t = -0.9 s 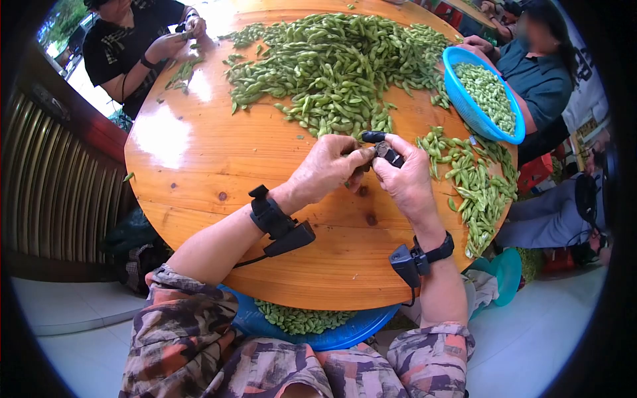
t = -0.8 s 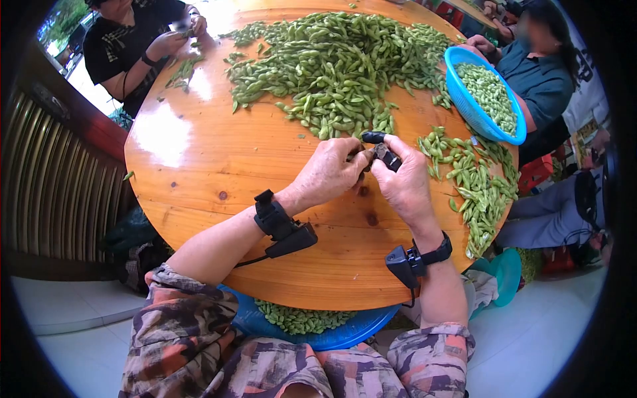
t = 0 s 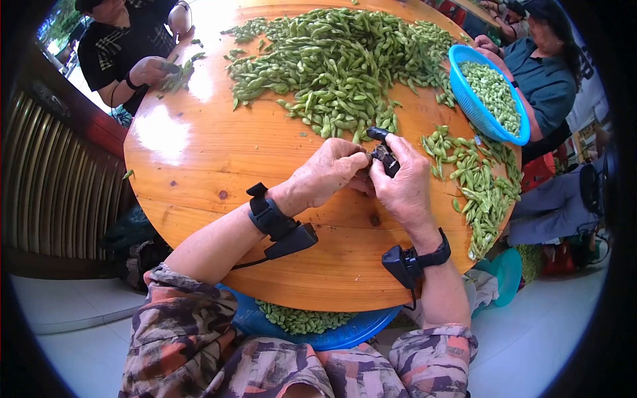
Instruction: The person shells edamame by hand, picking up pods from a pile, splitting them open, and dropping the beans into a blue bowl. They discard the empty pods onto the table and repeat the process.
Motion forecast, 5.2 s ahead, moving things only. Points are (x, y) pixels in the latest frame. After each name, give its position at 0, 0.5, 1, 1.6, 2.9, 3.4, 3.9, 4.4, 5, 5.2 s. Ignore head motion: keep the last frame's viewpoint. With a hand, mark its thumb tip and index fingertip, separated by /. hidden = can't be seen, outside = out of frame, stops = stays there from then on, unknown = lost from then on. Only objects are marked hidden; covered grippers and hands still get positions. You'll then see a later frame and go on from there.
green edamame pod: (375, 153) (378, 151) (377, 148) (379, 151) (404, 140) (383, 149) hidden hidden hidden hidden
left hand: (371, 153)/(375, 166) (366, 147)/(373, 152) (369, 147)/(377, 146) (372, 151)/(380, 152) (389, 174)/(376, 188) (384, 154)/(376, 174) (353, 123)/(364, 134) (353, 141)/(345, 135) (373, 146)/(369, 157) (372, 150)/(367, 160)
right hand: (380, 160)/(377, 135) (389, 150)/(386, 124) (387, 150)/(393, 127) (388, 149)/(396, 127) (405, 139)/(407, 116) (390, 153)/(383, 128) (449, 135)/(444, 132) (440, 143)/(437, 135) (391, 149)/(378, 140) (392, 152)/(378, 144)

